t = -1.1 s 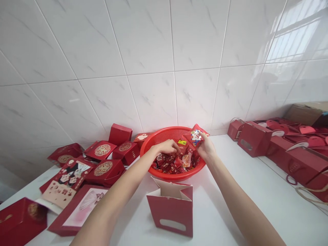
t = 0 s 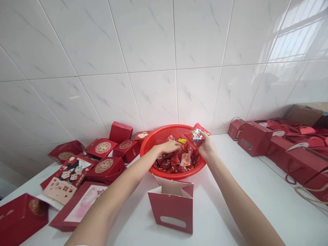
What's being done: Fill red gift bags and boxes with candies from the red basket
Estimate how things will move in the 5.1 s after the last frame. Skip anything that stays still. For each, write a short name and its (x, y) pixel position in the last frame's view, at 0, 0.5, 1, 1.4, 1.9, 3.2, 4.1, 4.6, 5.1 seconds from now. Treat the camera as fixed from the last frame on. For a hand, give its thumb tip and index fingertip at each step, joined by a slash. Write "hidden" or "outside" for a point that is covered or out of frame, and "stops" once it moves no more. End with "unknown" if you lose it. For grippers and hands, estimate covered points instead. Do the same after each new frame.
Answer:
small dark red candy packet: hidden hidden hidden hidden hidden (179, 134) (193, 136) stops
small orange candy packet: (186, 159) (186, 159) (186, 159) (186, 159) (193, 155) (189, 149) stops
left hand: (180, 149)/(183, 153) (175, 156)/(178, 154) (171, 147)/(174, 148) (172, 164)/(174, 161) (187, 167)/(189, 161) (181, 134)/(177, 136) (187, 172)/(192, 163) (189, 173)/(197, 158) (185, 164)/(191, 163)

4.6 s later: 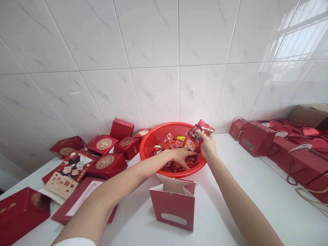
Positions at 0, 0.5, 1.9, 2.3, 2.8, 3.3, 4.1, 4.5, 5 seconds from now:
large red cartoon snack packet: (203, 130) (203, 130) (203, 130) (203, 130) (203, 128) (199, 136) (195, 162) (197, 156) (187, 161)
small dark red candy packet: (194, 135) (194, 134) (194, 134) (194, 135) (195, 133) (187, 144) (175, 173) (178, 168) (168, 175)
small orange candy packet: (190, 145) (190, 145) (191, 145) (191, 144) (189, 144) (166, 187) hidden hidden hidden
left hand: (189, 171)/(198, 156) (186, 162)/(191, 161) (186, 143)/(188, 144) (183, 153)/(190, 156) (184, 144)/(187, 138) (168, 196)/(175, 193) (165, 184)/(169, 182) (165, 182)/(172, 175) (168, 185)/(175, 168)
right hand: (197, 129)/(199, 129) (196, 130)/(200, 129) (196, 130)/(199, 129) (195, 130)/(198, 129) (196, 128)/(198, 127) (192, 138)/(191, 132) (180, 172)/(183, 157) (182, 165)/(188, 154) (176, 168)/(180, 153)

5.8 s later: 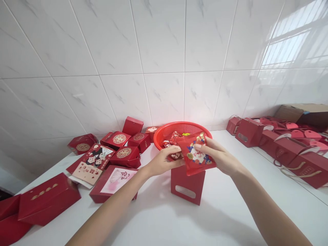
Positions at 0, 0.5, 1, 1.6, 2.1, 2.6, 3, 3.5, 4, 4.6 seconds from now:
red gift bag with oval window: (188, 182) (187, 182) (188, 183) (191, 188) (192, 187) (192, 187) (192, 181) (193, 180) (193, 185) (193, 185)
large red cartoon snack packet: (197, 153) (204, 155) (191, 152) (192, 160) (193, 167) (192, 165) (192, 163) (196, 143) (199, 152) (207, 155)
left hand: (186, 161)/(188, 156) (185, 163)/(189, 153) (187, 164)/(187, 161) (189, 172)/(189, 157) (189, 174)/(192, 156) (189, 184)/(191, 150) (191, 183)/(189, 150) (192, 176)/(191, 153) (190, 156)/(195, 153) (195, 144)/(183, 156)
right hand: (195, 144)/(191, 145) (200, 145)/(195, 146) (189, 148)/(196, 153) (193, 161)/(203, 161) (192, 169)/(195, 172) (188, 195)/(185, 185) (191, 172)/(193, 171) (202, 137)/(195, 136) (205, 143)/(204, 143) (216, 165)/(205, 146)

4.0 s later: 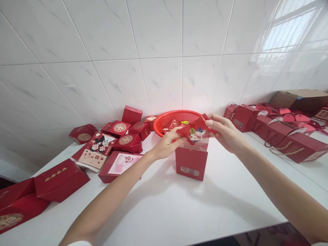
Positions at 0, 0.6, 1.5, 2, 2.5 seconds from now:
red gift bag with oval window: (191, 161) (191, 161) (194, 160) (191, 169) (185, 172)
large red cartoon snack packet: (196, 133) (204, 133) (195, 122) (197, 128) (197, 131)
left hand: (188, 137)/(193, 135) (193, 124)/(182, 136) (185, 141)/(188, 144) (188, 136)/(192, 142) (185, 143)/(187, 147)
right hand: (202, 123)/(201, 125) (212, 140)/(202, 127) (201, 125)/(198, 120) (198, 128)/(198, 127) (199, 132)/(199, 130)

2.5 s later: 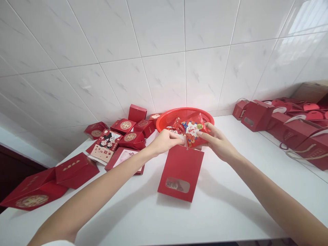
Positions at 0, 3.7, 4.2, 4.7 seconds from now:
left hand: (183, 143)/(185, 146) (165, 156)/(177, 153) stops

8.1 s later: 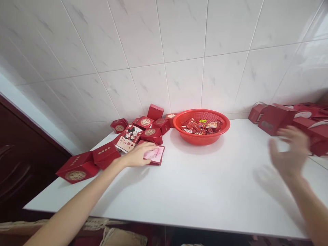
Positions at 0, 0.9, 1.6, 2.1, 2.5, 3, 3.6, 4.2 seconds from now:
red gift box with pink wedding picture: (152, 154) (182, 168) (201, 163) (190, 161) stops
left hand: (148, 160)/(158, 149) (178, 145)/(186, 146) (184, 150)/(184, 153) (180, 147)/(180, 155) (178, 145)/(184, 149) (175, 142)/(181, 149) (174, 144)/(175, 152) (181, 128)/(180, 134)
right hand: (270, 136)/(275, 127) (207, 159)/(202, 151) (212, 144)/(207, 146) (198, 140)/(198, 147) (201, 125)/(201, 128) unknown

